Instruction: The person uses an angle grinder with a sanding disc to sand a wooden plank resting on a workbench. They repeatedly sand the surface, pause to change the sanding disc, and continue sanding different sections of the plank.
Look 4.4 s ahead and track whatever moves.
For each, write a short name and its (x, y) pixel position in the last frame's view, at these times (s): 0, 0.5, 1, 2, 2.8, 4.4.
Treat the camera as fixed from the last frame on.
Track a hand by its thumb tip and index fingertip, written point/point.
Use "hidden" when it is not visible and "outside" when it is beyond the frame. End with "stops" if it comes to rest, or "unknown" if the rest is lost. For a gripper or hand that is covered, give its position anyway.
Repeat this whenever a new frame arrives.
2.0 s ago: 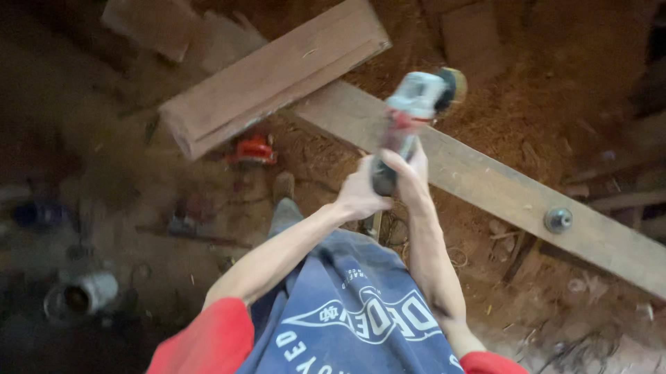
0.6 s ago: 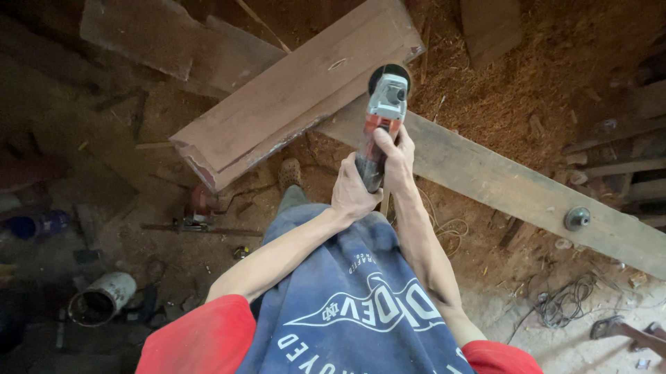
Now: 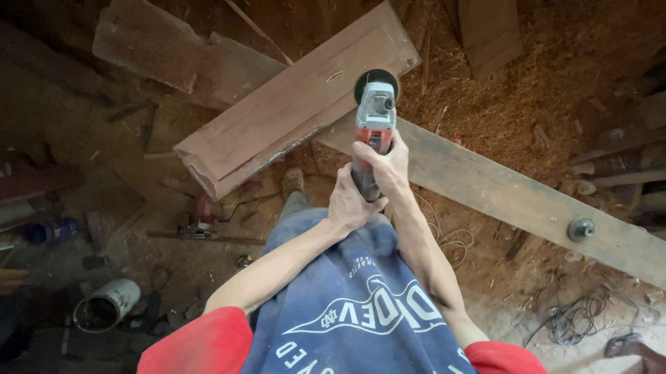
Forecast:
red and grey angle grinder with sanding disc: (374, 133) (382, 147) (380, 152) (418, 184) (465, 182) (337, 154)
reddish-brown bevelled wooden plank: (298, 101) (298, 101) (298, 101) (383, 137) (382, 137) hidden
left hand: (386, 200)/(350, 163) (372, 185)/(362, 171) (369, 190)/(361, 177) (336, 165)/(371, 113) (332, 120)/(334, 96) unknown
right hand: (358, 146)/(370, 130) (387, 153)/(377, 146) (386, 151)/(376, 149) (406, 184)/(411, 179) (447, 172)/(459, 170) (319, 160)/(340, 149)

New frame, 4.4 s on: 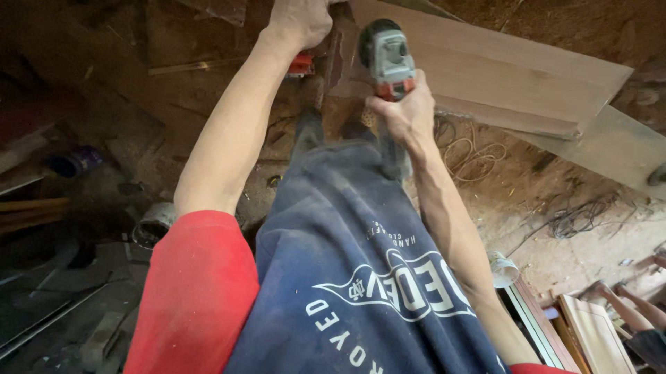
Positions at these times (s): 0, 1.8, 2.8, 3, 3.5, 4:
red and grey angle grinder with sanding disc: (393, 89) (480, 123) (597, 130) (596, 126) (520, 112) (597, 140)
right hand: (369, 102)/(397, 79) (459, 123)/(475, 108) (580, 131)/(595, 122) (585, 125)/(603, 114) (506, 130)/(532, 114) (579, 137)/(591, 128)

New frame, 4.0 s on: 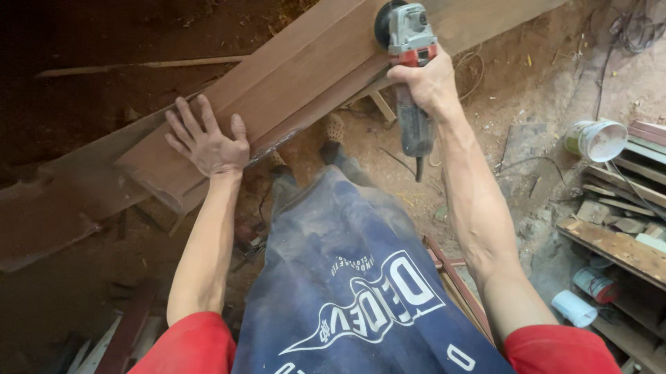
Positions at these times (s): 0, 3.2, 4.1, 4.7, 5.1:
red and grey angle grinder with sanding disc: (412, 60) (325, 156) (281, 158) (277, 166) (279, 159)
reddish-brown bevelled wooden plank: (279, 89) hidden (315, 91) stops
right hand: (388, 76)/(404, 53) (324, 152)/(321, 136) (315, 213)/(315, 148) (313, 221)/(310, 157) (317, 215)/(311, 158)

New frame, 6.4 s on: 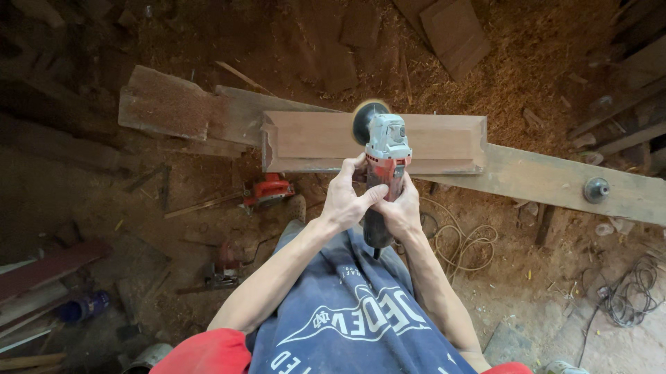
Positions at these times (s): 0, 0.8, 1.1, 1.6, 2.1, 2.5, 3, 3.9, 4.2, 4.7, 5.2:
red and grey angle grinder with sanding disc: (384, 166) (385, 169) (389, 174) (386, 187) (379, 194) (376, 195) (375, 193) (380, 198) (375, 197) (351, 202) (356, 202)
left hand: (385, 189)/(367, 154) (368, 182)/(363, 161) (343, 163)/(338, 158) (345, 152)/(339, 147) (340, 154)/(333, 148) (336, 155)/(330, 149) (342, 157)/(337, 149) (340, 128)/(372, 125) (338, 124)/(368, 131) (321, 131)/(355, 137) (329, 133)/(358, 133)
right hand: (369, 195)/(381, 166) (368, 201)/(379, 173) (368, 208)/(384, 179) (362, 220)/(384, 196) (361, 224)/(387, 192) (359, 226)/(389, 191) (358, 228)/(382, 196) (362, 235)/(376, 198) (360, 236)/(373, 199) (344, 245)/(366, 199) (347, 246)/(363, 199)

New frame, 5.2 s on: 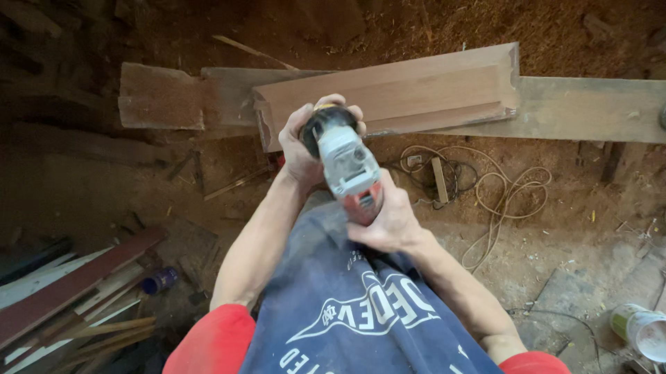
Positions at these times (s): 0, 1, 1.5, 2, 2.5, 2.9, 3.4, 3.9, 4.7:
red and grey angle grinder with sanding disc: (352, 175) (399, 148) (396, 151) (394, 150) (402, 148) (397, 152) (394, 144) (393, 139) (384, 167)
left hand: (306, 103)/(340, 96) (342, 102)/(350, 80) (349, 100)/(358, 85) (344, 79)/(363, 103) (353, 103)/(360, 84) (350, 111)/(360, 88) (353, 120)/(361, 85) (367, 120)/(369, 102) (398, 236)/(381, 206)
right hand: (350, 222)/(362, 169) (404, 182)/(383, 160) (394, 187)/(380, 163) (399, 181)/(378, 158) (414, 176)/(384, 156) (401, 185)/(383, 164) (419, 139)/(389, 144) (404, 143)/(393, 131) (366, 183)/(390, 165)

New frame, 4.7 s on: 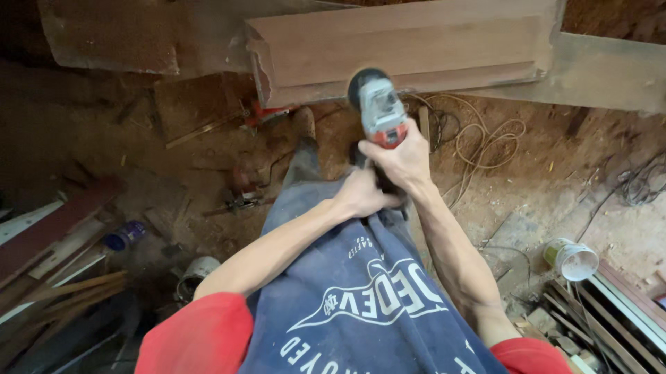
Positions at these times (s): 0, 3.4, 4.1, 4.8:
red and grey angle grinder with sanding disc: (384, 127) (377, 135) (450, 144) (467, 144)
reddish-brown bevelled wooden plank: (404, 48) (407, 57) (403, 71) (387, 77)
left hand: (395, 204)/(376, 170) (322, 60)/(309, 53) (371, 117)/(365, 42) (347, 121)/(340, 48)
right hand: (365, 145)/(391, 124) (358, 145)/(379, 131) (431, 147)/(445, 141) (449, 161)/(470, 149)

